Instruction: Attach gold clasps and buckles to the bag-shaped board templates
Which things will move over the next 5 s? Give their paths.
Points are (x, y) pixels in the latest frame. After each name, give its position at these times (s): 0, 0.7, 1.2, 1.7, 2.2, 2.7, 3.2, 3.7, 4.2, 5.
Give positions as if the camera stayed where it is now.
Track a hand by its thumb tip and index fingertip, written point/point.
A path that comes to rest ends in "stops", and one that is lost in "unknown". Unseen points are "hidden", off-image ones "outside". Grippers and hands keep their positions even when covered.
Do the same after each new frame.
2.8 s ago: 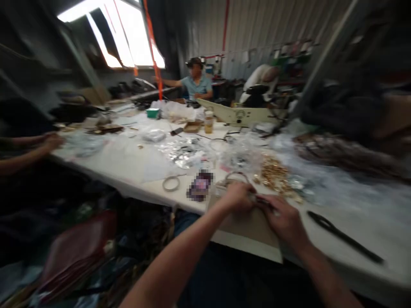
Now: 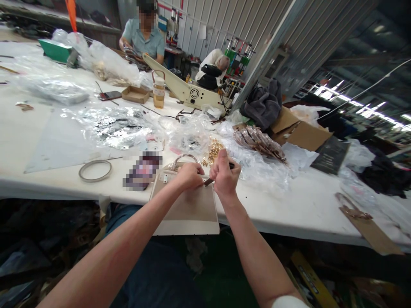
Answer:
black metal hand tool: (218, 175) (214, 170) (222, 166) (226, 164) (238, 163) (219, 168) (210, 172) (212, 174) (212, 165) (208, 175)
right hand: (224, 150)/(221, 172) (212, 150)/(214, 172) (218, 151)/(218, 172) (221, 150)/(219, 172) (230, 138)/(230, 162) (212, 136)/(219, 159) (206, 139)/(213, 155) (214, 147)/(219, 169) (216, 129)/(222, 152) (216, 148)/(217, 171)

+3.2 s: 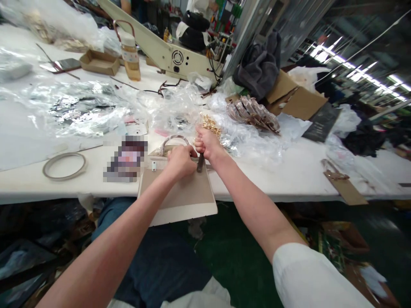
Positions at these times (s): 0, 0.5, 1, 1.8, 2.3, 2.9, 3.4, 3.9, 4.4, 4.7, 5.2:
beige bag-shaped board with handle: (180, 190) (179, 193) (179, 192) (180, 193) (173, 192) (176, 193) (172, 194) (173, 196) (175, 194) (171, 195) (174, 192)
black metal hand tool: (202, 156) (209, 157) (206, 147) (207, 159) (208, 158) (159, 154) (141, 161) (150, 162) (155, 156) (137, 161) (154, 150)
left hand: (192, 165)/(196, 159) (192, 166)/(196, 160) (192, 165)/(196, 159) (191, 166)/(195, 161) (161, 154)/(162, 151) (146, 167)/(149, 158) (147, 168)/(150, 159) stops
right hand: (194, 117)/(204, 135) (204, 125)/(212, 150) (205, 101)/(214, 130) (206, 126)/(210, 153) (207, 131)/(211, 156) (153, 102)/(174, 146) (126, 131)/(148, 160) (140, 109)/(162, 144) (145, 104)/(159, 132) (116, 122)/(145, 153) (149, 93)/(162, 125)

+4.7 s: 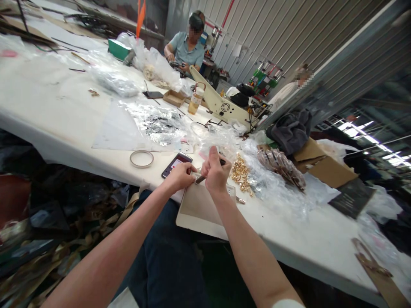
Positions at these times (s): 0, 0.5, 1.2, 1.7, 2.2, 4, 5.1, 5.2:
beige bag-shaped board with handle: (202, 208) (204, 207) (203, 209) (205, 207) (214, 206) (225, 206) stops
black metal hand tool: (209, 172) (207, 167) (210, 171) (212, 171) (273, 211) hidden (280, 226) (280, 226)
long beige tape strip: hidden hidden hidden hidden hidden hidden (152, 208) (168, 214)
left hand: (193, 178)/(197, 174) (193, 179)/(196, 174) (192, 179)/(196, 174) (193, 179)/(196, 175) (197, 177)/(197, 172) (82, 236)/(74, 236) (140, 223)/(118, 248) (160, 226)/(134, 249)
right hand: (214, 146)/(212, 168) (222, 131)/(221, 153) (207, 151)/(207, 171) (208, 148)/(207, 168) (267, 176)/(272, 195) unknown

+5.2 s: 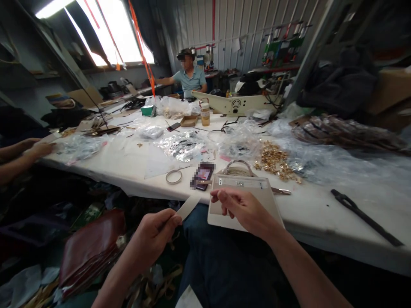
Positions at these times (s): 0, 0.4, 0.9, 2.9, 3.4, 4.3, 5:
beige bag-shaped board with handle: (245, 195) (245, 195) (245, 195) (233, 205) (233, 199) (236, 194) (236, 194)
long beige tape strip: (186, 209) (210, 210) (216, 190) (233, 179) (226, 165) (228, 197) (221, 195)
left hand: (179, 216)/(169, 235) (204, 217)/(195, 228) (223, 190)/(212, 202) (238, 180)/(225, 186) (224, 174)/(213, 186) (223, 207)/(217, 216) (216, 204)/(209, 219)
right hand: (217, 192)/(211, 200) (222, 196)/(222, 199) (246, 187)/(245, 182) (237, 182)/(238, 187) (235, 189)/(234, 187) (235, 192)/(234, 194) (233, 184)/(231, 188)

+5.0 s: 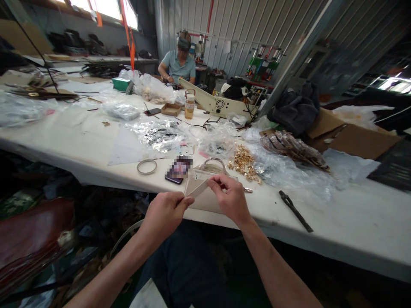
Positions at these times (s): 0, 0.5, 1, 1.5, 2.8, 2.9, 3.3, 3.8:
beige bag-shaped board with handle: (209, 193) (213, 201) (212, 201) (211, 200) (219, 202) (218, 202) (212, 199) (212, 199)
long beige tape strip: (198, 190) (195, 188) (195, 187) (193, 187) (204, 181) (196, 188) (195, 196) (217, 205)
left hand: (191, 199)/(182, 214) (198, 195)/(199, 207) (202, 192)/(199, 205) (196, 196)/(198, 206) (204, 195)/(204, 211) (195, 199)/(195, 215) (195, 211)/(195, 223) (214, 218)/(214, 232)
right hand: (210, 181)/(208, 185) (199, 172)/(199, 176) (199, 173)/(198, 176) (198, 175)/(195, 178) (199, 176)/(201, 183) unknown

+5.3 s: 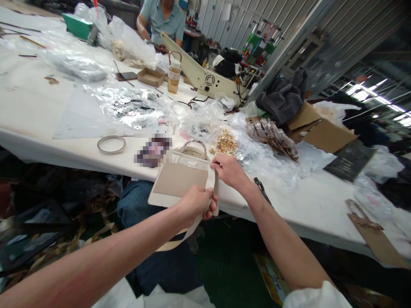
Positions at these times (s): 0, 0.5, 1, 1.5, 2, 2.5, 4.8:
beige bag-shaped board with handle: (183, 181) (183, 182) (183, 182) (181, 182) (189, 183) (187, 183) (254, 175)
long beige tape strip: (210, 181) (210, 183) (211, 184) (212, 183) (153, 165) (77, 141) (98, 132)
left hand: (210, 191)/(217, 200) (214, 193)/(218, 201) (212, 195)/(220, 203) (222, 199)/(224, 207) unknown
right hand: (213, 165)/(215, 169) (213, 169)/(210, 173) (212, 171)/(213, 176) (211, 171)/(214, 177) (207, 170)/(212, 169) (212, 173)/(220, 187) (271, 180)/(274, 176)

